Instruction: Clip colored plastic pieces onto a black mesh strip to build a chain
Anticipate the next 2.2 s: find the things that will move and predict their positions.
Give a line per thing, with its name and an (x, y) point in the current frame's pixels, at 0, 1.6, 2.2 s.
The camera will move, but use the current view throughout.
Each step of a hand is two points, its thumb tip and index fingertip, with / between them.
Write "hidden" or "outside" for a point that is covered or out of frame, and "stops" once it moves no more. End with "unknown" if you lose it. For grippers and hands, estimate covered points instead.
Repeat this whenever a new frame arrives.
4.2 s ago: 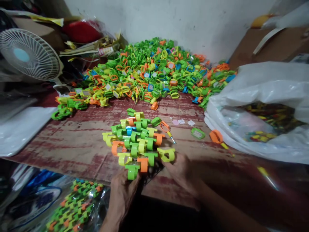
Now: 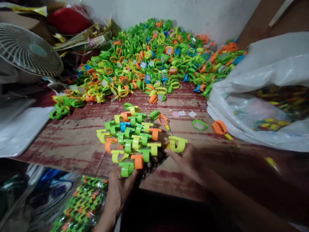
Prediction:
black mesh rack with colored pieces: (131, 139) (145, 137) (143, 138)
yellow plastic watch piece: (154, 149) (160, 145) (158, 146)
yellow plastic watch piece: (177, 144) hidden (162, 140)
left hand: (134, 167)/(134, 173) (132, 167)/(133, 181) (134, 167)/(137, 176)

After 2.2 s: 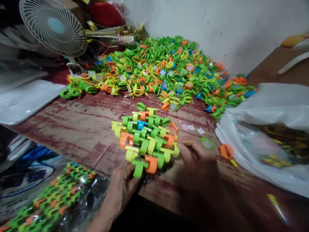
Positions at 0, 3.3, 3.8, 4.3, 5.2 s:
black mesh rack with colored pieces: (145, 142) (139, 136) stops
yellow plastic watch piece: (166, 155) (170, 142) stops
yellow plastic watch piece: (175, 150) (176, 138) stops
blue plastic watch piece: hidden (180, 188) (182, 188) (184, 189) (190, 189)
small yellow tube: (274, 202) (274, 202) (274, 202) (269, 195) (206, 188)
left hand: (139, 170)/(140, 181) (191, 178)/(179, 169) unknown
right hand: (180, 147)/(177, 150) (198, 196)/(190, 185) (306, 212)/(296, 214) (273, 198)/(263, 190) (213, 187)/(205, 182)

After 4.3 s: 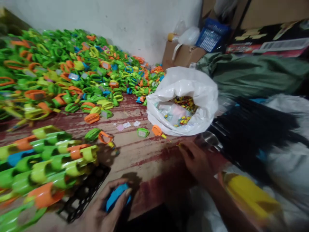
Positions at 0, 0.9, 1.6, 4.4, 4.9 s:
blue plastic watch piece: (118, 196) (119, 194) (122, 208) (125, 185) (116, 186)
small yellow tube: (181, 146) (131, 181) (135, 189) (179, 149) (179, 149)
left hand: (128, 185)/(126, 183) (132, 186)/(131, 183) (135, 197)/(136, 190) (133, 180)/(130, 180) (126, 178)/(126, 172)
right hand: (181, 147)/(178, 144) (137, 175)/(128, 177) (138, 203)/(134, 190) (134, 149)/(133, 147) (135, 166)/(125, 165)

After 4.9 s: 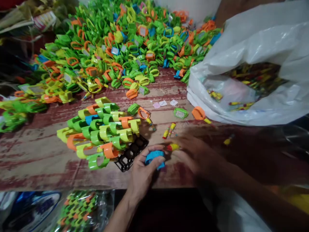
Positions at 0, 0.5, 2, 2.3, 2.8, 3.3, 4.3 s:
blue plastic watch piece: (155, 159) (157, 171) (163, 166) (165, 152) (158, 147) (163, 157) (163, 157)
green plastic watch piece: (133, 109) (133, 109) (133, 109) (133, 109) (133, 109) (133, 100) (158, 155)
small yellow tube: (174, 147) (171, 155) (175, 158) (174, 148) (172, 147) (179, 153) (179, 153)
small yellow tube: hidden hidden (183, 136) (194, 123) (183, 109) (179, 117) (170, 141)
left hand: (166, 156)/(163, 150) (169, 166)/(165, 157) (169, 164)/(171, 159) (170, 153)/(173, 149) (169, 151)/(171, 145) (160, 152)/(164, 150) (156, 145)/(160, 152)
right hand: (175, 147)/(163, 144) (179, 155)/(169, 153) (184, 135)/(181, 137) (192, 122)/(187, 121) (179, 108)/(177, 113) (142, 101)/(140, 103) (170, 146)/(161, 141)

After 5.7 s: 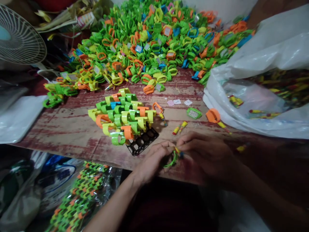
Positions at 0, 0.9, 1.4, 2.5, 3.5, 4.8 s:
yellow plastic watch piece: (141, 122) (141, 122) (141, 122) (156, 121) (158, 121) hidden
yellow plastic watch piece: (150, 115) (150, 115) (150, 115) (156, 115) (158, 114) (152, 115)
blue plastic watch piece: (174, 145) (174, 145) (174, 145) (174, 145) (174, 145) (187, 138)
green plastic watch piece: (170, 159) (148, 171) (139, 165) (163, 136) (142, 152) hidden
small yellow tube: (188, 148) (188, 148) (188, 148) (188, 148) (188, 148) (196, 150)
small yellow tube: (177, 150) (161, 167) (153, 166) (158, 142) hidden hidden
left hand: (175, 149)/(174, 156) (157, 174)/(156, 172) (134, 181)/(123, 157) (133, 145)/(137, 143) (139, 150)/(137, 144) (134, 144)/(140, 124)
right hand: (186, 149)/(179, 156) (163, 168)/(155, 162) (153, 166)/(151, 168) (159, 145)/(154, 144) (143, 151)/(135, 151) (196, 149)/(197, 145)

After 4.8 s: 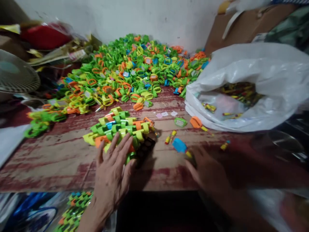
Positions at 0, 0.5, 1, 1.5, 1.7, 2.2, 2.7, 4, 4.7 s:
black mesh rack with colored pieces: (121, 134) (120, 137) (113, 137) (115, 129) (117, 126) (121, 130) (115, 129) (107, 134) (110, 129)
yellow plastic watch piece: (145, 128) (147, 128) (147, 127) (149, 128) (148, 127) (147, 128) (143, 131) (143, 131) (147, 134)
blue plastic watch piece: (180, 145) (157, 149) (145, 155) (141, 153) (140, 152) (138, 149) (130, 154) (128, 155) hidden
orange plastic watch piece: (149, 122) (149, 122) (149, 122) (149, 122) (149, 122) (149, 122) (149, 122) (161, 138) (152, 132)
small yellow tube: (189, 155) (152, 156) hidden hidden hidden hidden hidden hidden hidden
left hand: (131, 158)/(135, 138) (129, 160)/(135, 140) (129, 160)/(128, 139) (144, 151)/(140, 134) (139, 151)/(139, 136) (137, 152)/(138, 137) (132, 154)/(132, 140) (129, 155)/(125, 129) (141, 149)/(136, 128)
right hand: (189, 154)/(190, 151) (151, 155)/(150, 159) (149, 159)/(143, 162) unknown

